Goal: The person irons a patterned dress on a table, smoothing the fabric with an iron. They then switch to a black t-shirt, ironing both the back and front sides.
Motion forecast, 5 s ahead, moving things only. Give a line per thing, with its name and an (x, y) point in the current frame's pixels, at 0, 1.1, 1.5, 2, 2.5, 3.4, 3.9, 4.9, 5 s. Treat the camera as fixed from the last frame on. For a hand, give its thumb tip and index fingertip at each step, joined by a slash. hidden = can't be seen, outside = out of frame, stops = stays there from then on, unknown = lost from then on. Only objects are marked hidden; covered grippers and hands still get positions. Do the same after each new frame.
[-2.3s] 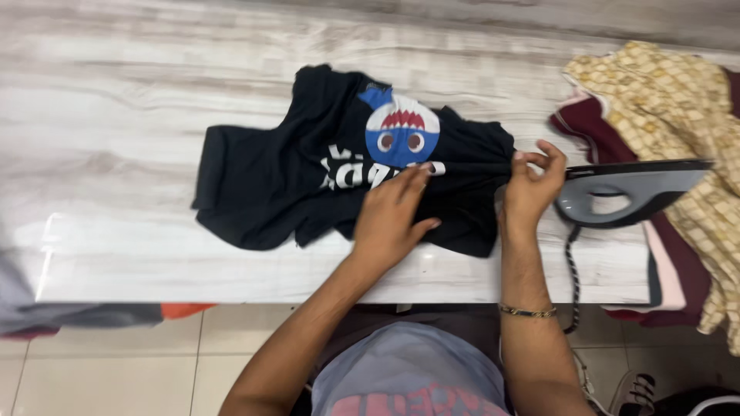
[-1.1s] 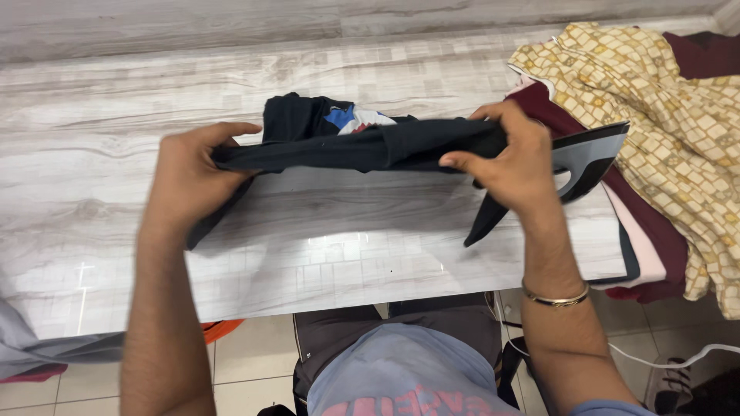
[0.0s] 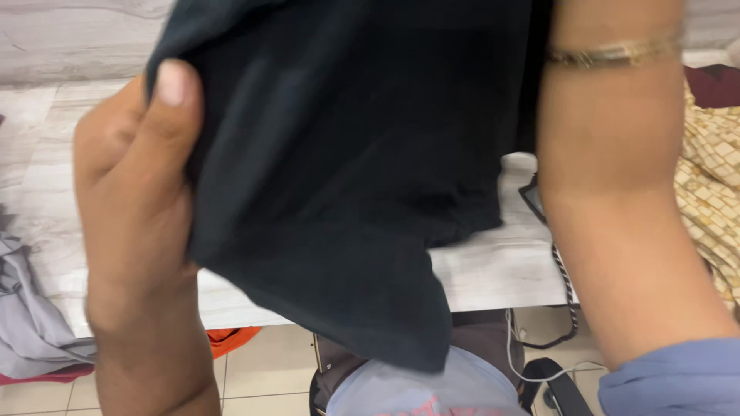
black t-shirt: (347, 150) (410, 159) (410, 140) (369, 125) (389, 136) (362, 145) (335, 139) stops
gray and black clothes iron: (533, 196) (533, 196) (533, 196) (533, 196) (533, 196) (508, 144) (282, 186) (292, 192) (294, 190)
left hand: (183, 90)/(239, 114) (342, 200)/(297, 173) (311, 177)/(267, 152) (297, 163)/(251, 141) (303, 178)/(253, 156) (255, 211)/(224, 187) (278, 244)/(221, 196) (274, 268)/(230, 197) (268, 247)/(231, 196)

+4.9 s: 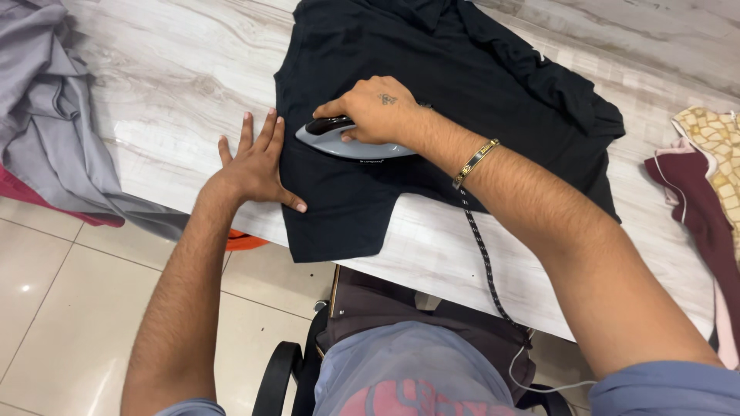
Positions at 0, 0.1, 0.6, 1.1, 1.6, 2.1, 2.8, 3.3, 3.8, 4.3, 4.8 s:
gray and black clothes iron: (358, 139) (361, 136) (355, 114) (355, 121) (353, 85) (356, 90) (349, 103) (347, 142) (342, 156) (340, 165) (336, 181)
left hand: (305, 208)/(280, 119) (305, 184)/(281, 118) (303, 172)/(266, 107) (303, 171)/(282, 108) (303, 171)/(292, 116) (303, 170)/(287, 113) (300, 165)/(282, 111) (282, 136)/(285, 116) (276, 135)/(280, 114) stops
right hand: (343, 138)/(316, 110) (342, 135)/(318, 105) (339, 111)/(319, 76) (341, 121)/(317, 90) (340, 77)/(327, 41) (343, 84)/(328, 48) (336, 100)/(320, 65) (328, 140)/(308, 110) (331, 155)/(306, 124) (328, 161)/(303, 132) (325, 177)/(297, 151)

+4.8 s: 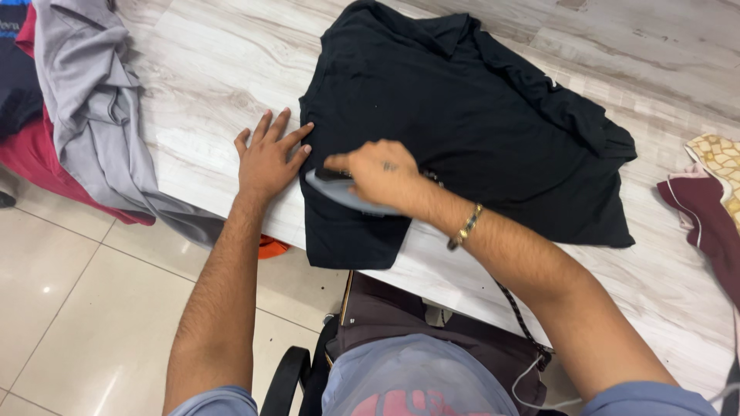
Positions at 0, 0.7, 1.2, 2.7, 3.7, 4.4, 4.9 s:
gray and black clothes iron: (362, 192) (352, 206) (348, 220) (375, 143) (582, 191) (447, 196) (604, 236)
left hand: (309, 151)/(309, 129) (317, 155)/(309, 125) (319, 159)/(306, 124) (340, 132)/(325, 99) (343, 141)/(326, 108) (390, 171)/(370, 135) (389, 175)/(367, 140)
right hand: (350, 189)/(326, 163) (341, 207)/(318, 182) (339, 213)/(312, 196) (368, 108)/(364, 80) (599, 161)/(605, 133) (453, 166)/(450, 136) (615, 211)/(625, 183)

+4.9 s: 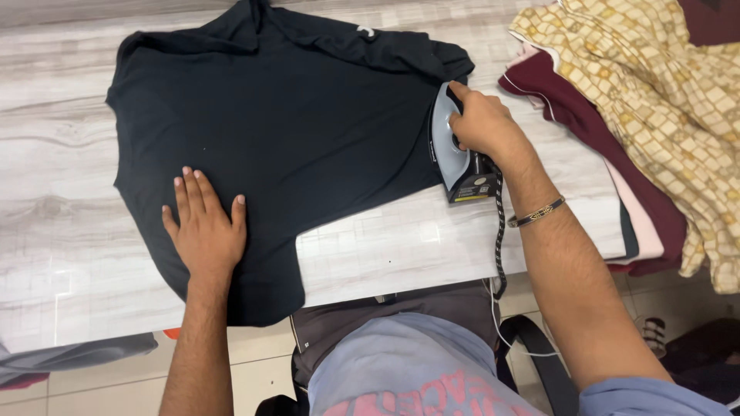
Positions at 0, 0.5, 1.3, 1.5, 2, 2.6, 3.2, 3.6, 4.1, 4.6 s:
black t-shirt: (281, 133) (293, 136) (275, 88) (294, 91) (294, 103) (316, 104) (331, 130) (337, 136) (332, 157) (315, 153)
gray and black clothes iron: (461, 146) (486, 177) (463, 170) (466, 175) (511, 230) (612, 223) (583, 221) (501, 190) (420, 194) (486, 167)
left hand: (240, 198)/(196, 176) (286, 175)/(260, 145) outside (460, 44)/(482, 17) (455, 129)/(465, 110) (501, 126)/(512, 125) (485, 219)/(500, 178) (356, 206)/(324, 170) (282, 154)/(262, 122) (254, 163)/(229, 130)
right hand: (456, 120)/(455, 86) (473, 152)/(472, 114) (448, 155)/(445, 116) (452, 162)/(449, 121) (505, 218)/(505, 171) (619, 209)/(640, 172) (583, 207)/(603, 165) (494, 175)/(499, 130) (405, 170)/(412, 132) (481, 138)/(491, 109)

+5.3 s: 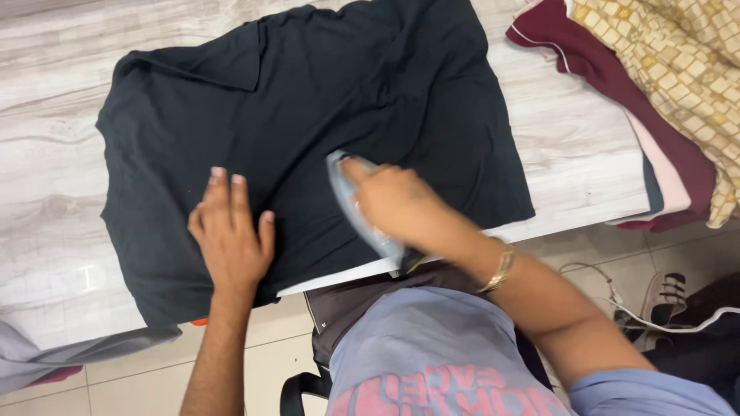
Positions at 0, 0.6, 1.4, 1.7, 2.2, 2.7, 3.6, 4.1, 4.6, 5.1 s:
gray and black clothes iron: (373, 210) (510, 163) (453, 131) (473, 98) (366, 48) (422, 35) (452, 75) (298, 217) (506, 164) (396, 158)
left hand: (266, 212)/(237, 180) (424, 237)/(410, 187) (298, 76)/(270, 40) (276, 64)/(239, 33) (262, 54)/(226, 18) (247, 57)/(224, 25) (234, 132)/(206, 105) (232, 174)/(210, 149) (239, 178)/(210, 152) (255, 150)/(229, 125)
right hand: (362, 196)/(356, 169) (498, 138)/(506, 104) (446, 119)/(441, 73) (462, 85)/(460, 37) (372, 22)/outside (417, 16)/outside (451, 53)/(444, 7) (284, 223)/(271, 178) (504, 141)/(514, 106) (386, 154)/(387, 110)

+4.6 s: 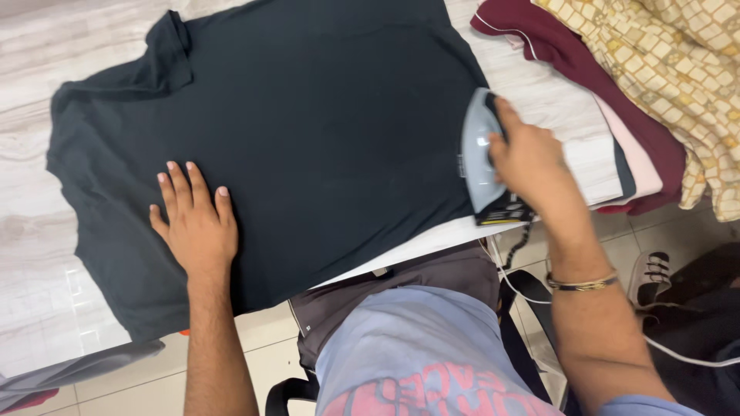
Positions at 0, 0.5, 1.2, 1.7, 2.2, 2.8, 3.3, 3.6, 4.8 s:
gray and black clothes iron: (493, 157) (378, 159) (416, 29) (308, 104) outside (303, 114) (304, 78) (304, 135) (238, 98)
left hand: (219, 189)/(187, 164) (233, 159)/(205, 135) (234, 122)/(201, 93) (237, 126)/(205, 97) (236, 123)/(202, 95) (233, 129)/(191, 103) (211, 134)/(184, 102) (208, 136)/(182, 103) (144, 102)/(115, 65)
right hand: (489, 134)/(497, 98) (367, 156)/(365, 110) (405, 2)/outside (287, 85)/(273, 47) outside (287, 102)/(287, 63) (273, 71)/(268, 36) (289, 142)/(263, 108) (212, 95)/(191, 58)

